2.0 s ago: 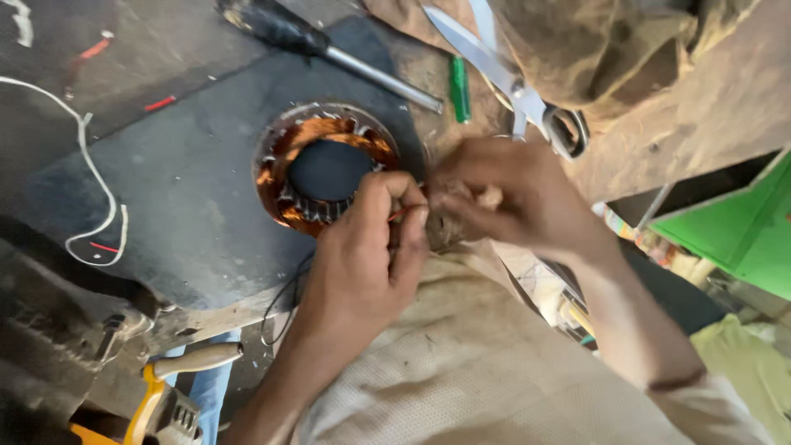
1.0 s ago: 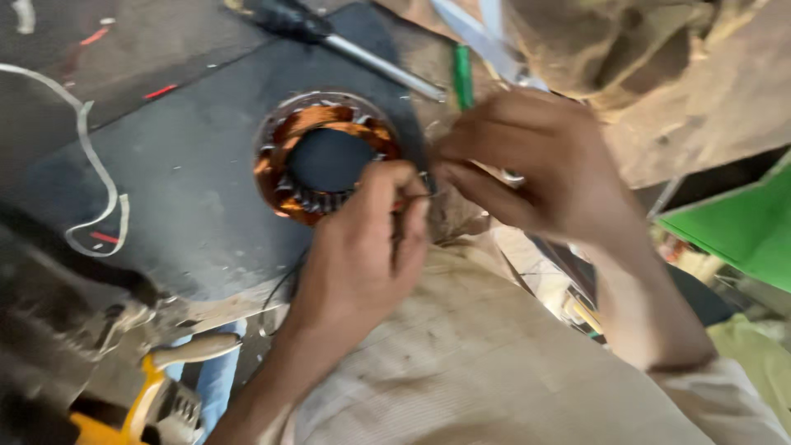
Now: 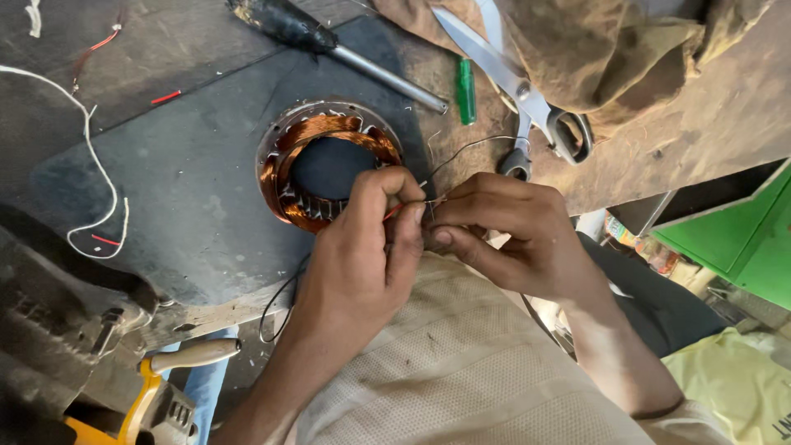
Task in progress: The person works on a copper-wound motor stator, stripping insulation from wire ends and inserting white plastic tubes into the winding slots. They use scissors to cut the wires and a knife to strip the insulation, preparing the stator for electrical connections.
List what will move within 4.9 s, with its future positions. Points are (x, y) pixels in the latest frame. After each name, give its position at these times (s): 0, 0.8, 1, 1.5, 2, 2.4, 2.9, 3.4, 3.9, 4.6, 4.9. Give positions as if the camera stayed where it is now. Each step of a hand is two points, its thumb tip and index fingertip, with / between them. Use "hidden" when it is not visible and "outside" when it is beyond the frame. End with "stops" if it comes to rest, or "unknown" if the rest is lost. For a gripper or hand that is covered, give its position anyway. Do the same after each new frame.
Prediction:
red lead wire: (395, 211) (417, 211) (409, 205) (412, 200) (393, 209) (402, 208) (402, 200) (397, 208) (394, 209) (408, 206) (400, 203)
left hand: (418, 211)/(406, 188) (429, 218)/(415, 201) (427, 208)/(412, 190) (421, 209)/(406, 188) (413, 213)/(399, 195) (416, 214)/(406, 194) (414, 209)/(403, 187) (411, 213)/(400, 193) (413, 219)/(404, 200) (416, 211)/(407, 188) (419, 212)/(410, 192)
right hand: (441, 241)/(434, 223) (457, 201)/(457, 182) (444, 228)/(447, 206) (453, 220)/(453, 197) (432, 209)/(438, 191) (436, 225)/(440, 205) (443, 199)/(444, 181) (432, 230)/(442, 211) (437, 215)/(444, 196) (437, 230)/(444, 212) (440, 223)/(441, 209)

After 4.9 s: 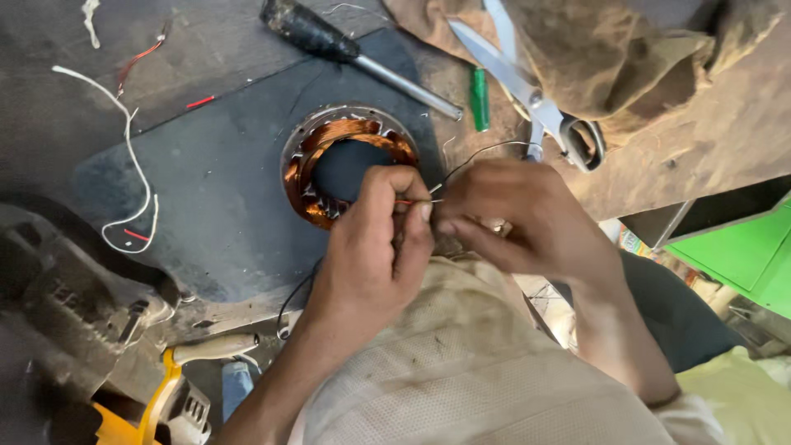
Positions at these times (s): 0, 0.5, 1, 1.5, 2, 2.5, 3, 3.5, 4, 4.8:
red lead wire: (408, 201) (411, 205) (427, 206) (408, 209) (407, 209) (390, 203) (386, 202) (402, 196) (402, 172) (414, 184)
large metal scissors: (535, 100) (535, 100) (535, 100) (535, 100) (535, 100) (535, 100) (530, 100) (531, 149) (506, 271) (525, 186)
brown cloth rag: (599, 59) (599, 59) (599, 59) (599, 59) (599, 59) (599, 59) (599, 59) (599, 59) (517, 73) (488, 144)
left hand: (426, 210)/(417, 191) (427, 213)/(415, 192) (430, 216)/(422, 192) (418, 211)/(409, 188) (416, 218)/(409, 196) (405, 210)/(394, 190) (413, 212)/(403, 191) (419, 202)/(413, 190) (425, 183)/(429, 175) (440, 197)/(434, 174)
right hand: (446, 220)/(447, 207) (451, 238)/(452, 221) (460, 210)/(466, 191) (435, 216)/(448, 210) (444, 204)/(446, 193) (430, 218)/(432, 207) (519, 159)/(561, 108) (527, 227)/(543, 152) (488, 347)/(501, 226) (479, 272)/(512, 166)

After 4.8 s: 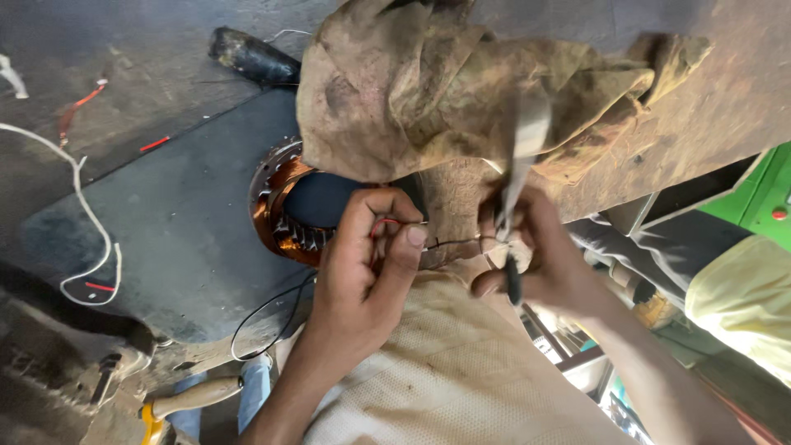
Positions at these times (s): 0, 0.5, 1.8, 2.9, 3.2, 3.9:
red lead wire: (393, 221) (387, 288) (465, 279) (465, 296) (449, 289) (438, 278)
large metal scissors: (509, 204) (518, 160) stops
white plastic sleeve tube: hidden hidden (511, 293) (492, 285) (472, 296) hidden
left hand: (420, 233)/(413, 208) (388, 309)/(388, 281) (429, 276)/(439, 263) (446, 296)/(468, 277) (440, 278)/(439, 251) (429, 277)/(436, 258)
right hand: (473, 293)/(496, 183) (556, 211)/(561, 171) (514, 301)/(525, 289) (495, 289)/(510, 279) (437, 302)/(450, 258) (446, 274)/(472, 248)

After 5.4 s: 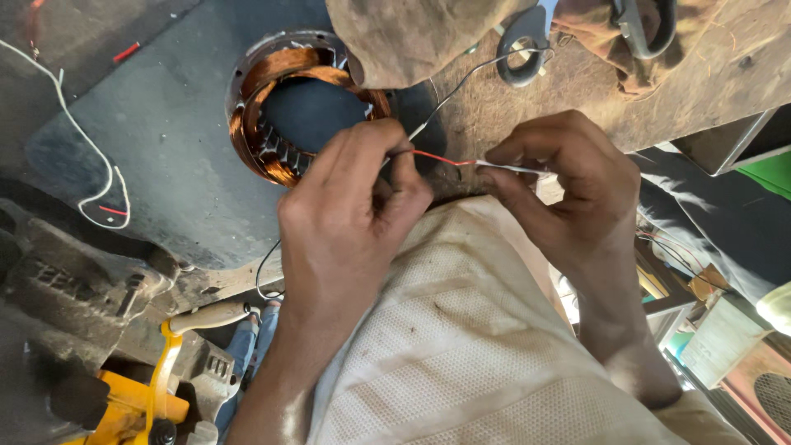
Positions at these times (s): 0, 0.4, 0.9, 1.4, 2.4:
white plastic sleeve tube: (507, 167) (475, 171) (455, 161) (435, 165) (445, 161)
left hand: (411, 164)/(400, 139) (409, 168)/(399, 156) (406, 172)/(398, 156) (413, 168)/(406, 159) (413, 154)/(398, 147)
right hand: (480, 170)/(501, 150) (469, 184)/(490, 149) (453, 165)/(465, 147) (432, 179)/(444, 148) (442, 182)/(448, 156)

